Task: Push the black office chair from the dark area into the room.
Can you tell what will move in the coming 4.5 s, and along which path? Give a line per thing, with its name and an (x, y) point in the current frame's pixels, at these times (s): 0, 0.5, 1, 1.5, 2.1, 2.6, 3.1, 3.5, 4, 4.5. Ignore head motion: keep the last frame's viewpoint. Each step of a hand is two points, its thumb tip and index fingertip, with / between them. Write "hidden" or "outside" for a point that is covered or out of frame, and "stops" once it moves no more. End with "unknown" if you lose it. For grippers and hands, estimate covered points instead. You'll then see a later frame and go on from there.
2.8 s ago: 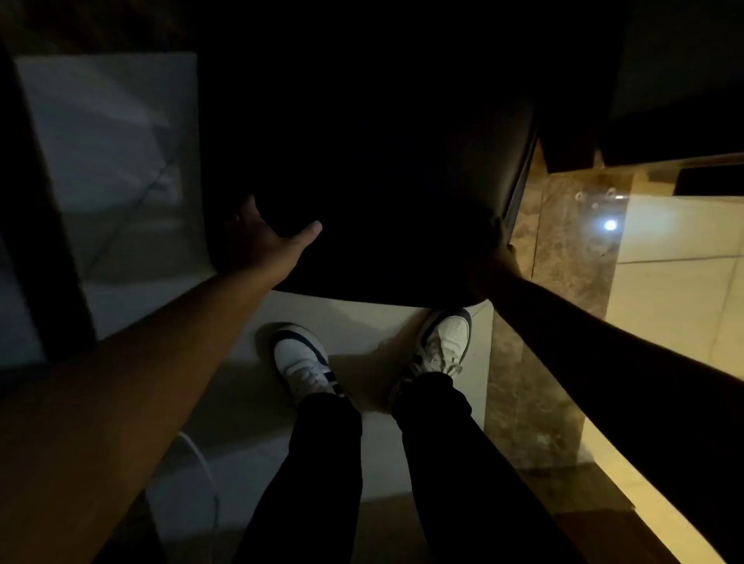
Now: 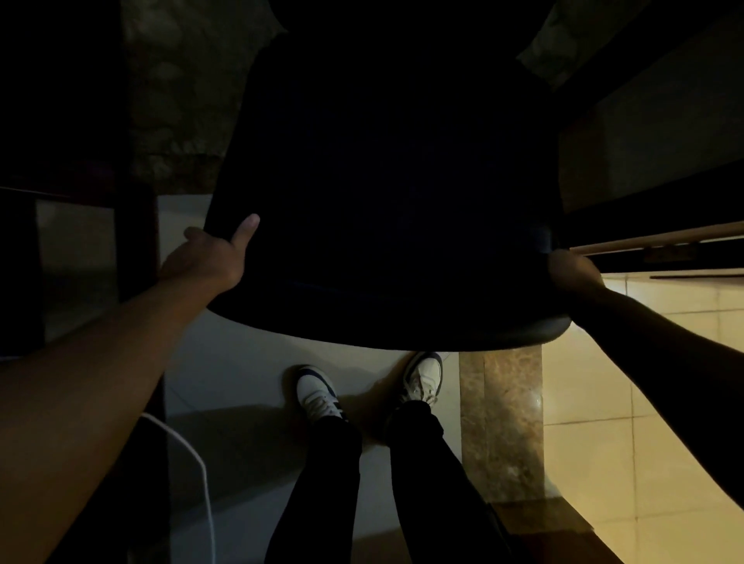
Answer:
black office chair: (389, 163) (431, 19) outside hidden hidden hidden hidden hidden hidden hidden
left hand: (251, 213)/(190, 235) (185, 43)/(97, 102) outside unknown

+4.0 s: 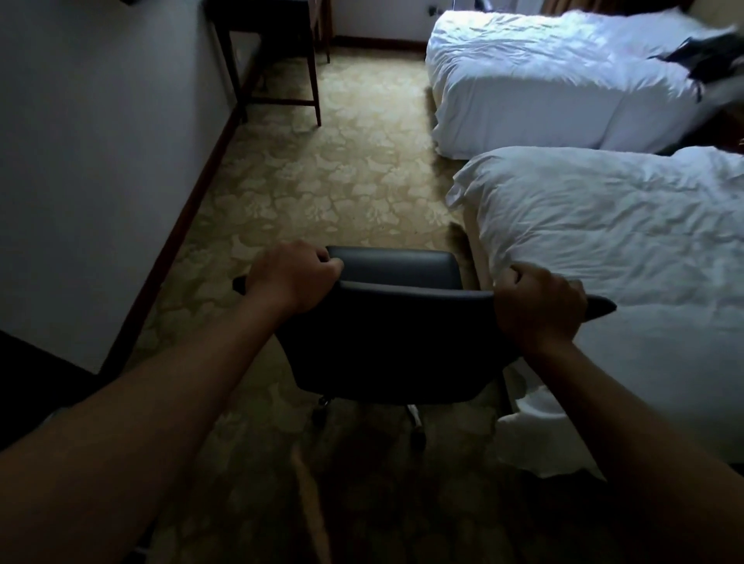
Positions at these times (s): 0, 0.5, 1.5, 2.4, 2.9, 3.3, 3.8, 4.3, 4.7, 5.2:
black office chair: (393, 331) (406, 221) (441, 91) (461, 45) (444, 26) (426, 8) outside outside outside outside
left hand: (335, 262)/(320, 283) (360, 170)/(350, 187) (409, 61)/(401, 71) (426, 26)/(416, 37) (414, 7)/(407, 17) outside/(397, 3) outside outside outside outside
right hand: (514, 269)/(506, 288) (499, 163)/(495, 184) (503, 52)/(501, 65) (499, 15)/(499, 27) outside/(483, 5) outside outside outside outside outside

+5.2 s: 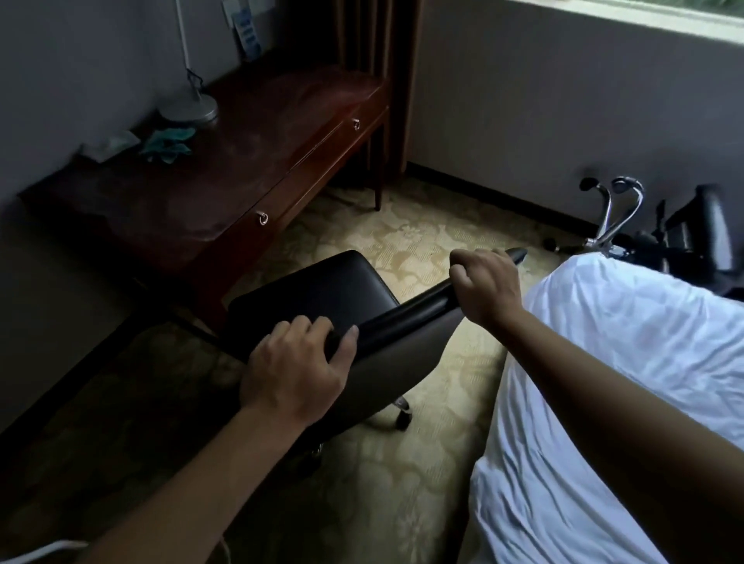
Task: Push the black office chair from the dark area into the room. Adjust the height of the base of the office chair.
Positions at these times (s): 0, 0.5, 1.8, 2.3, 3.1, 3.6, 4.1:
black office chair: (349, 343) (362, 273) (406, 184) (378, 150) (295, 126) (298, 128) (327, 129)
left hand: (353, 331)/(329, 342) (410, 251)/(378, 275) (395, 178)/(404, 187) (341, 143)/(350, 155) (249, 114)/(258, 126) (248, 117)/(258, 128) (276, 114)/(282, 125)
right hand: (460, 267)/(467, 282) (455, 198)/(463, 211) (420, 156)/(438, 159) (368, 121)/(386, 123) (276, 90)/(290, 99) (278, 92)/(290, 100) (316, 89)/(314, 97)

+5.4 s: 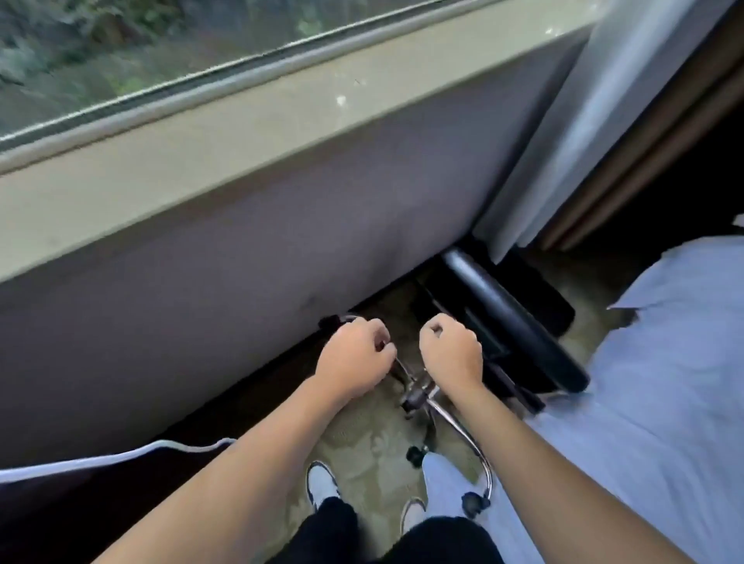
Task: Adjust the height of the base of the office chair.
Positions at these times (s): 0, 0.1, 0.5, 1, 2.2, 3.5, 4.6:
black office chair with worn seat: (494, 337) (494, 337) (502, 329) (500, 331) (493, 342) (460, 356) (442, 417)
left hand: (391, 343)/(389, 342) (424, 363)/(417, 355) (432, 399)/(418, 379) (438, 382)/(423, 388) (408, 417)/(404, 414) (369, 466)/(360, 459) (352, 386)/(342, 365)
right hand: (433, 329)/(425, 333) (461, 344)/(452, 348) (464, 373)/(463, 367) (445, 379)/(434, 384) (425, 397)/(426, 392) (441, 341)/(460, 309) (391, 414)/(411, 376)

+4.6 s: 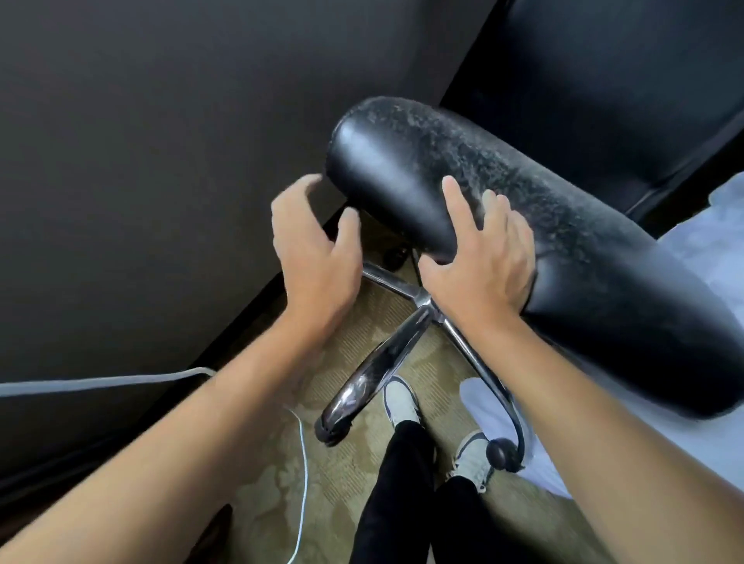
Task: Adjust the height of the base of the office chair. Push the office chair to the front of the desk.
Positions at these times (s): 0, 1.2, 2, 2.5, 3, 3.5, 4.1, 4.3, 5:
black office chair with worn seat: (529, 233) (488, 270) (442, 344) (433, 355) (384, 408) (351, 433) (471, 288) stops
left hand: (344, 213)/(321, 183) (330, 175)/(313, 168) (256, 264)/(197, 255) (275, 393)/(313, 384) (248, 463)/(284, 440) (242, 473)/(282, 453) (230, 512)/(252, 500) (219, 541)/(237, 536) outside
right hand: (433, 258)/(457, 183) (629, 370)/(666, 384) (541, 469)/(562, 472) (491, 498)/(484, 484) (432, 552)/(410, 535) (400, 558)/(382, 538) outside outside unknown

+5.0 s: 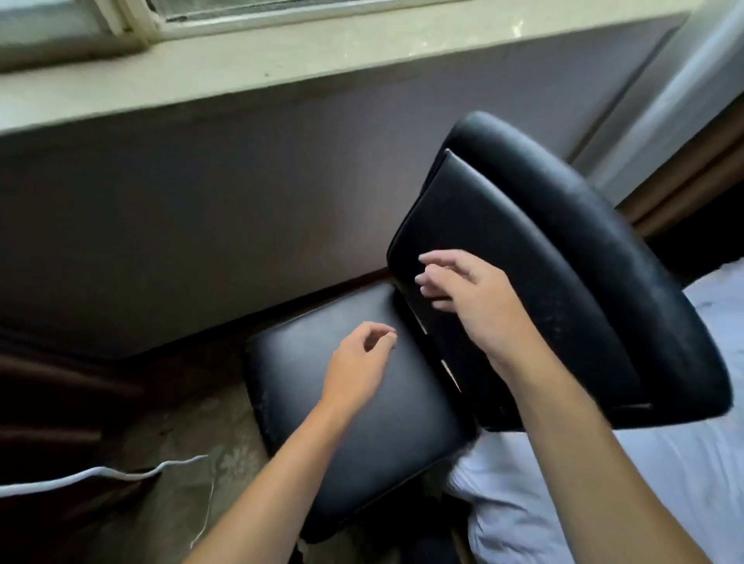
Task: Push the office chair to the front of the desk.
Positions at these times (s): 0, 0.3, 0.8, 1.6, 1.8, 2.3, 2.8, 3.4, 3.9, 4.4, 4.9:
black office chair with worn seat: (448, 355) (448, 355) (546, 327) (504, 487) (498, 536) outside (487, 397) (510, 254) (462, 222) (444, 208) (420, 180)
left hand: (392, 332)/(400, 334) (638, 288)/(623, 266) (723, 332)/(696, 325) (668, 532)/outside outside outside (599, 379)/(571, 400) (551, 241)/(550, 272) (511, 208)/(512, 236) (458, 186)/(469, 208) (469, 207)/(482, 221)
right hand: (427, 269)/(415, 262) (676, 152)/(648, 149) (591, 174)/(567, 191) (551, 358)/(544, 319) (601, 341)/(603, 343) (525, 370)/(515, 376) (486, 276)/(490, 282) (448, 206)/(461, 205) (418, 188)/(421, 188) (411, 181)/(407, 179) (379, 169)/(381, 151)

